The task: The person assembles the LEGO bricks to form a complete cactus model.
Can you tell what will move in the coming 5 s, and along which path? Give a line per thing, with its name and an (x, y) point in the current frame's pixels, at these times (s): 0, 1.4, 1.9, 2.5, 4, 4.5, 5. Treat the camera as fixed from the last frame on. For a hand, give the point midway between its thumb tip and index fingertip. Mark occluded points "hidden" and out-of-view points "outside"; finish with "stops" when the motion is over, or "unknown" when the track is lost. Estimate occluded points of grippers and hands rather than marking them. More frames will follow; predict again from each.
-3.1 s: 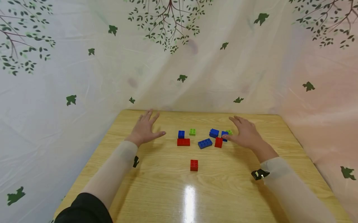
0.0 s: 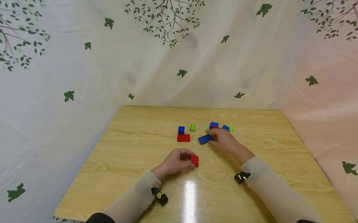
long blue LEGO brick: (205, 139) (206, 141) (207, 142) (205, 146) (200, 157) stops
right hand: (207, 137) (205, 142) (205, 143) (204, 146) (198, 158) stops

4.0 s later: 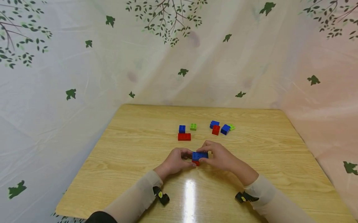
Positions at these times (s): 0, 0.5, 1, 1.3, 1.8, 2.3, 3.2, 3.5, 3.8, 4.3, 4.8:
right hand: (198, 157) (198, 158) (197, 158) (197, 158) (198, 159) (198, 158) (200, 136) (199, 132) (199, 130) (198, 127) (197, 126)

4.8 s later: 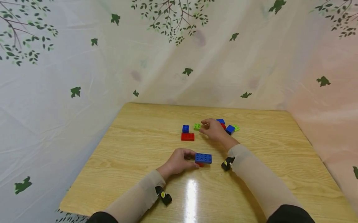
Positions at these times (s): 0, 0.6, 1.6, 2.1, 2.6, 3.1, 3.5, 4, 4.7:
small lime green LEGO brick: (197, 127) (197, 127) (198, 126) (199, 127) (200, 127) (203, 127) (203, 128) (202, 129) (203, 136)
right hand: (201, 126) (200, 127) (199, 127) (200, 127) (202, 127) (203, 127) (204, 128) (203, 130) (204, 137)

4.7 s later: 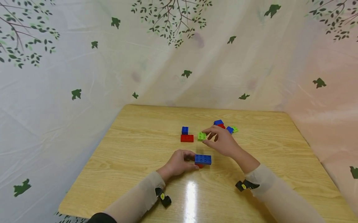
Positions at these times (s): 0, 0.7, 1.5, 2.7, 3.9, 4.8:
small lime green LEGO brick: (202, 136) (200, 143) (199, 150) (199, 155) stops
right hand: (203, 137) (201, 145) (200, 151) (200, 158) (199, 159) (199, 161)

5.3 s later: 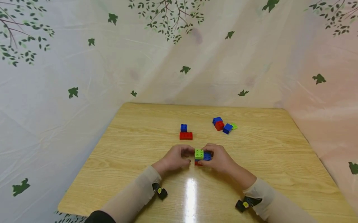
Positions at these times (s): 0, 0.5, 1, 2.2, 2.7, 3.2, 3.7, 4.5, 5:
long red LEGO brick: (186, 136) (186, 136) (186, 135) (187, 134) (186, 134) (186, 134) (186, 136) (189, 139) (191, 142)
left hand: (194, 157) (190, 142) (190, 137) (191, 134) (191, 135) (191, 135) (191, 136) (195, 139) (198, 143)

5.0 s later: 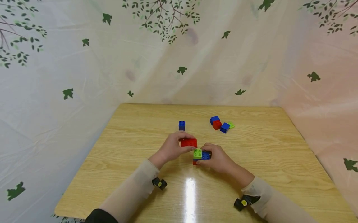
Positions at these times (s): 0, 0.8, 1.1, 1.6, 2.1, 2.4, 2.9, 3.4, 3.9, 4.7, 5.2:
long red LEGO brick: (189, 143) (193, 148) stops
left hand: (195, 144) (200, 150) (200, 151) (200, 152) (200, 152) (200, 152) (200, 152) (194, 140) (185, 132) (179, 126) (180, 123)

